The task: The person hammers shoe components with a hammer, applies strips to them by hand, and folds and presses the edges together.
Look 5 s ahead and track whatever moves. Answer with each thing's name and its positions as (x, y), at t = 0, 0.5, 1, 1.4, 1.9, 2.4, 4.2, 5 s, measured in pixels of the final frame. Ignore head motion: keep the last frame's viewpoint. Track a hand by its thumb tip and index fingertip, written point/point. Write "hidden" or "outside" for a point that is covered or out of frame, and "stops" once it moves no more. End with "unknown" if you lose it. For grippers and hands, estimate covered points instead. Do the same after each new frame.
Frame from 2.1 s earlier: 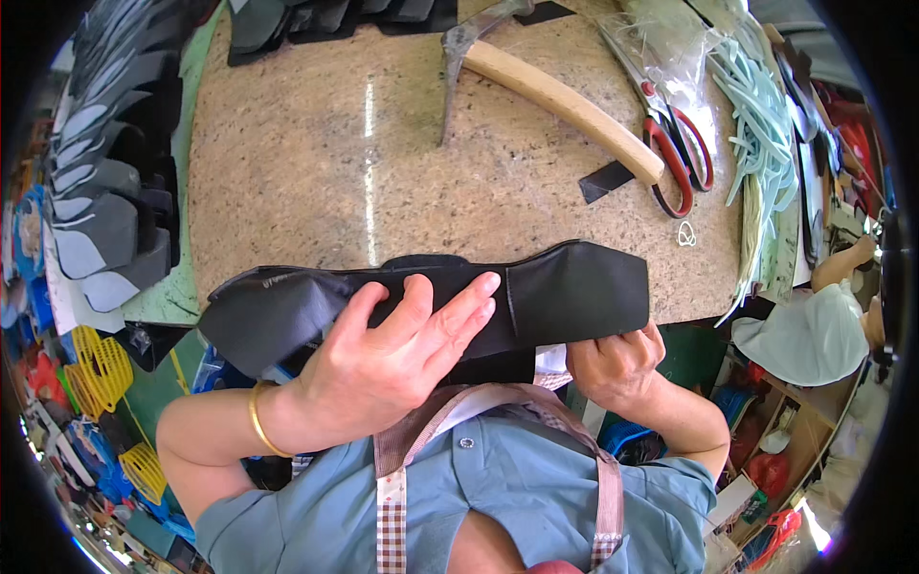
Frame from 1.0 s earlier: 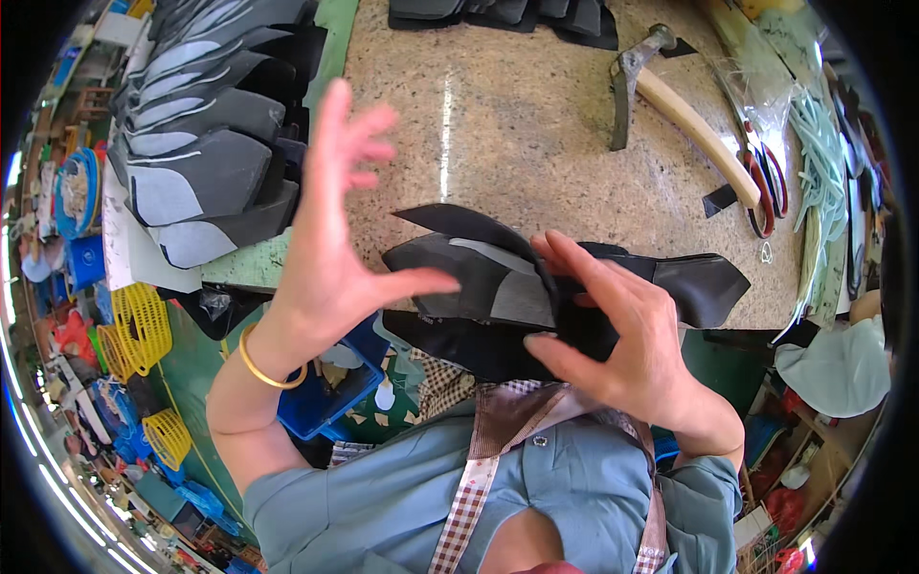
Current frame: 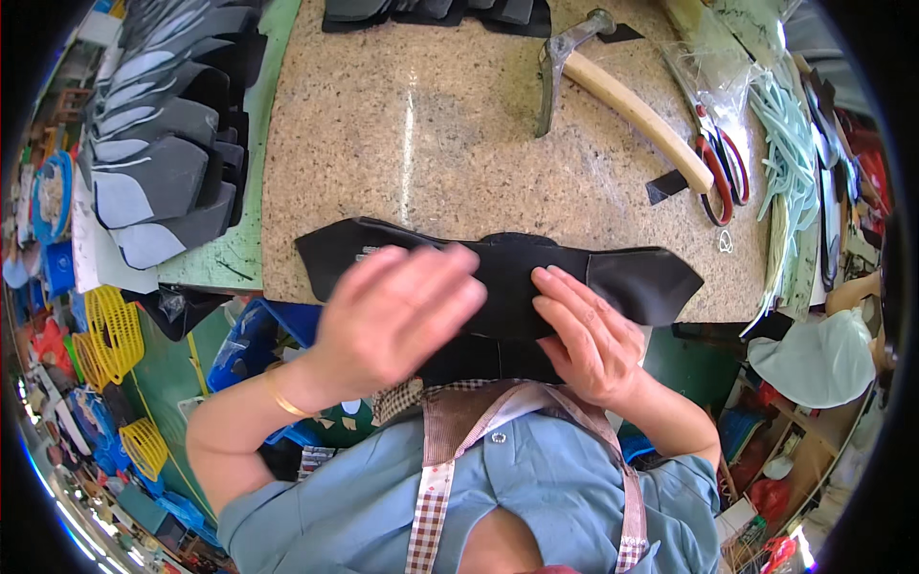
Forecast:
black and grey shoe upper: (503, 280) (505, 272) (500, 278) (501, 281) (478, 377) hidden hidden hidden
black and grey shoe upper: hidden hidden hidden hidden outside outside (472, 282) (476, 262)
left hand: (441, 328)/(475, 290) (465, 334)/(502, 291) (471, 344)/(494, 307) (464, 338)/(484, 316) outside outside (417, 232)/(425, 218) (404, 252)/(453, 237)
right hand: (546, 330)/(537, 291) (551, 345)/(532, 302) (551, 352)/(522, 303) (624, 320)/(617, 287) (620, 161)/(595, 116) outside (561, 133)/(532, 100) (577, 233)/(583, 206)

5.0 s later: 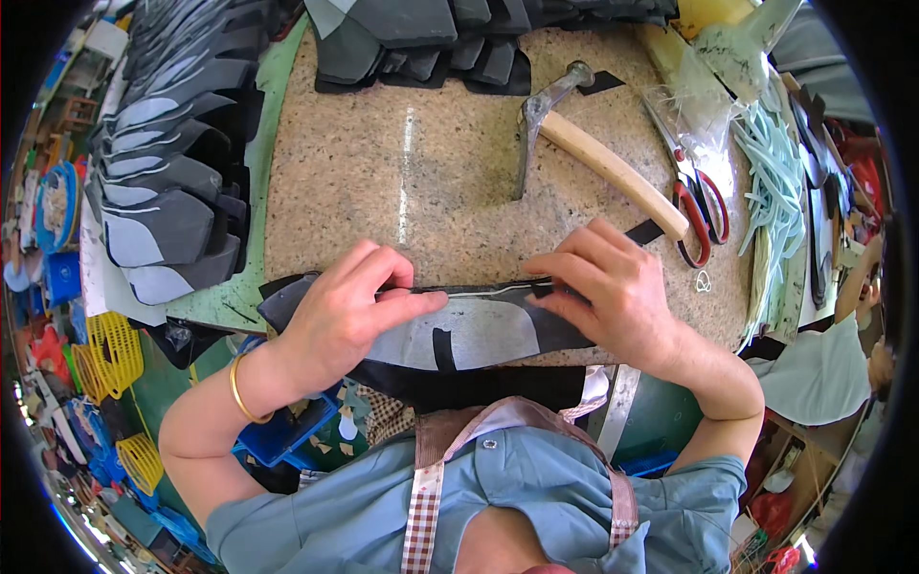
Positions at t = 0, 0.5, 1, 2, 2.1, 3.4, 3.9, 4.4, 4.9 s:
black and grey shoe upper: (448, 327) (490, 332) (505, 320) (481, 311) (473, 308) (459, 327) (458, 338) (447, 339) (442, 361)
wooden-handled hammer: (593, 152) (601, 144) (679, 305) (648, 300) (650, 282) (574, 331) (553, 338) (528, 337) (504, 331)
left hand: (390, 308)/(433, 296) (558, 298)/(570, 269) (555, 282)/(575, 265) (535, 301)/(557, 282) (536, 305)/(556, 282) (427, 328)/(435, 303) (411, 344)/(430, 317) (381, 357)/(397, 339) (361, 354)/(379, 337)
right hand: (549, 288)/(553, 264) (586, 158)/(586, 100) (663, 334)/(655, 275) (632, 314)/(620, 268) (629, 320)/(614, 270) (564, 347)/(551, 299) (529, 369)/(528, 329) (482, 371)/(476, 331) (472, 368)/(465, 346)

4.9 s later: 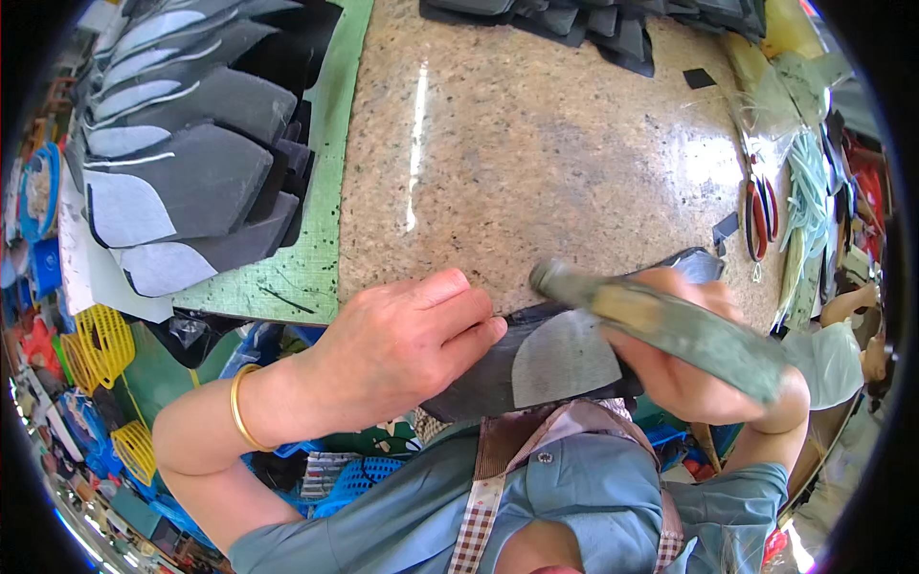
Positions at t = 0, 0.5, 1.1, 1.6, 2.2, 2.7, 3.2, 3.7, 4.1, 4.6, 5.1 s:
black and grey shoe upper: (582, 352) (579, 346) (567, 328) (591, 316) (598, 309) (598, 303) (580, 317) (583, 313) (571, 312) (577, 317) (613, 265)
wooden-handled hammer: (653, 319) (660, 353) (582, 382) (630, 156) (682, 142) stops
pale blue strip: hidden hidden hidden hidden (821, 203) (599, 326) (595, 290) (597, 291) (570, 291) (562, 287) (607, 270)
left hand: (466, 347)/(492, 325) (453, 355)/(475, 331) (440, 357)/(454, 317) (543, 385)/(580, 339) (543, 400)/(595, 343) (571, 327)/(579, 307) (514, 307)/(580, 289) (514, 307)/(549, 264) (475, 318)/(447, 258) (474, 323)/(420, 286) (568, 344)/(589, 295)
right hand: (608, 356)/(604, 334) (593, 363)/(608, 334) (565, 388)/(568, 348) (572, 175)/(576, 129) (815, 194)/(820, 190) (654, 329)/(662, 311) (668, 283)/(672, 270) (703, 268)/(727, 261) (599, 351)/(570, 321) (612, 347)/(588, 300) (609, 343)/(622, 298)

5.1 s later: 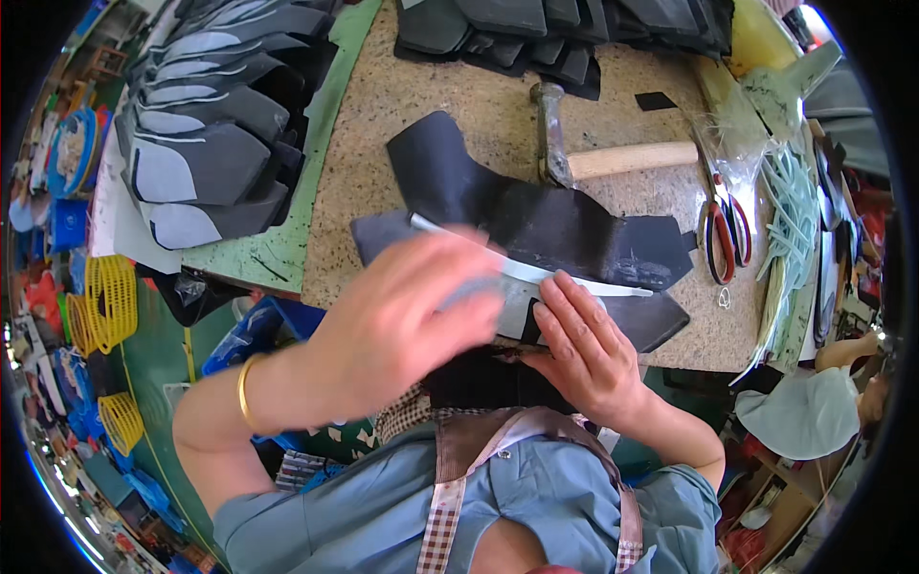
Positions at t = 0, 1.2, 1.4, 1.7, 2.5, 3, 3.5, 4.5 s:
black and grey shoe upper: (528, 265) (526, 310) (522, 311) (529, 314) (489, 305) (499, 313) (502, 319) (482, 381)
pale blue strip: (528, 273) (398, 279) (403, 280) hidden hidden hidden hidden hidden
left hand: (480, 331)/(490, 282) (547, 361)/(549, 349) (574, 357)/(576, 342) (482, 352)/(504, 321) (392, 263)/(421, 230) (395, 340)/(438, 296) (468, 363)/(499, 342) (479, 419)/(531, 398)
right hand: (542, 350)/(548, 303) (612, 366)/(608, 340) (659, 331)/(675, 294) (620, 378)/(682, 292) (490, 345)/(462, 293) (511, 354)/(492, 306) (549, 384)/(534, 345) (657, 356)/(654, 340)

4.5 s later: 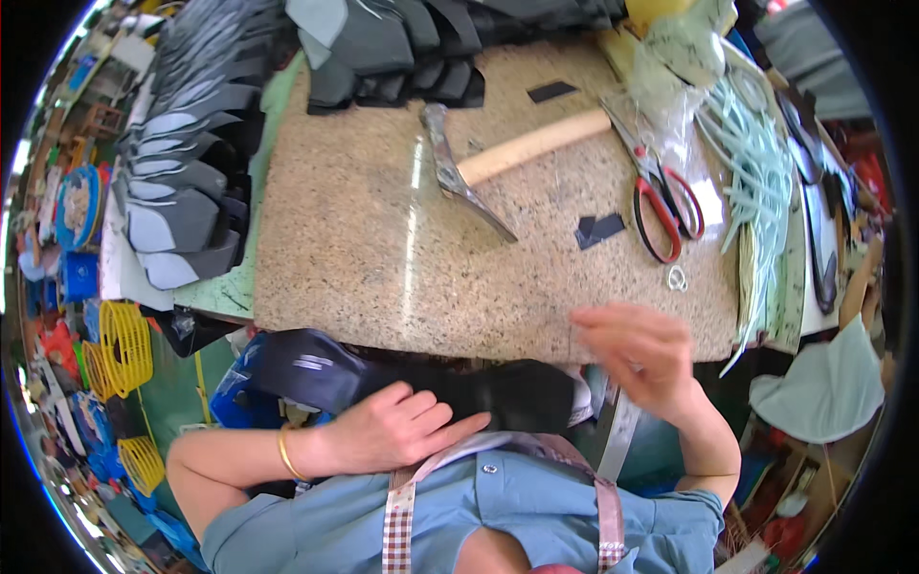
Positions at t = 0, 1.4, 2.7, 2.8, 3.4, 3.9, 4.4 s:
black and grey shoe upper: hidden outside (470, 372) (477, 349) (492, 346) (479, 341) (468, 342)
wooden-handled hammer: (514, 151) (514, 151) (774, 231) (755, 305) (675, 306) (654, 320) (613, 359)
left hand: (427, 428)/(476, 406) outside (551, 350)/(572, 320) (557, 321)/(574, 293) (539, 330)/(566, 294) (538, 325)/(550, 299) (499, 345)/(530, 313)
right hand: (588, 349)/(581, 332) outside (742, 233)/(728, 199) (715, 319)/(717, 281) (640, 332)/(638, 278) (626, 328)/(622, 300) (608, 358)/(604, 324)

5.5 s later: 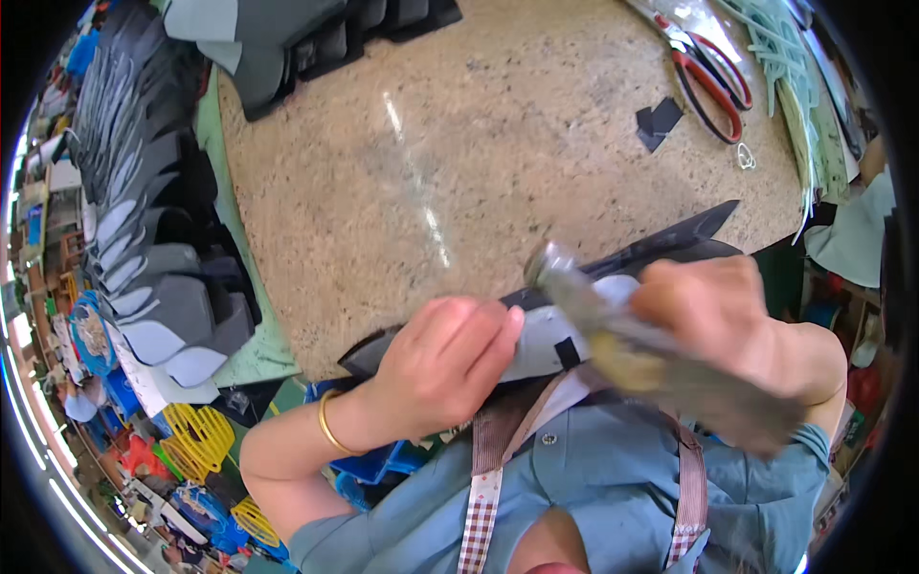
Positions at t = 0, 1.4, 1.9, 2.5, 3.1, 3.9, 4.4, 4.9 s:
black and grey shoe upper: (546, 319) (537, 289) (559, 277) (541, 280) (526, 290) (523, 282) (502, 283) (492, 287)
wooden-handled hammer: (653, 359) (565, 371) (530, 78) (591, 53) stops
pale blue strip: hidden hidden hidden outside (515, 273) (540, 259) (503, 267) (490, 257)
left hand: (488, 349)/(510, 315) (436, 342)/(435, 315) (537, 352)/(542, 296) (552, 395)/(560, 255) (466, 293)/(464, 274) (456, 292)/(465, 243) (409, 296)/(385, 270) (471, 352)/(448, 326)
right hand: (608, 347)/(611, 312) (538, 362)/(542, 329) (477, 125)/(475, 84) (732, 49)/(729, 36) (591, 258)/(591, 240) (674, 205)/(706, 191) (558, 320)/(529, 290) (593, 308)/(540, 239)

